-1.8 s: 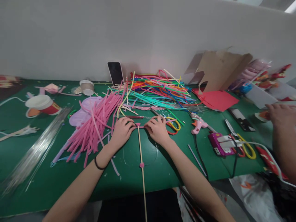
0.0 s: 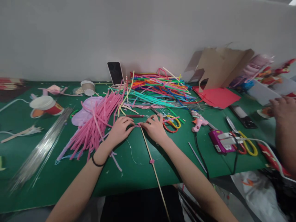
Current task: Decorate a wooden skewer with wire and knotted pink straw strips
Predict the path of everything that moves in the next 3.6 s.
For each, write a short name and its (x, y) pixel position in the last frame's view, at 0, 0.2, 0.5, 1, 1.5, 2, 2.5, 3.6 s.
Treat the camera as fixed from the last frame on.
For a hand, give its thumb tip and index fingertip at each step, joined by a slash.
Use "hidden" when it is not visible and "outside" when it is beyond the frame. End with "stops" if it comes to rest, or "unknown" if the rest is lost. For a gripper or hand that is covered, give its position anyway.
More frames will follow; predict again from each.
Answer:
pink straw strip: (161, 121) (161, 121) (161, 120) (160, 118) (153, 118) (140, 108) (138, 110) (137, 111)
left hand: (134, 127)/(135, 126) (136, 125)/(137, 126) (136, 126)/(139, 126) (138, 125)/(139, 125) (138, 124)/(138, 125) (138, 125)/(139, 125) (137, 124)/(137, 118) (136, 127)/(134, 127)
right hand: (143, 126)/(140, 125) (143, 126)/(140, 125) (143, 126)/(142, 127) (144, 125)/(142, 126) (145, 121)/(149, 121) (141, 125)/(141, 125) stops

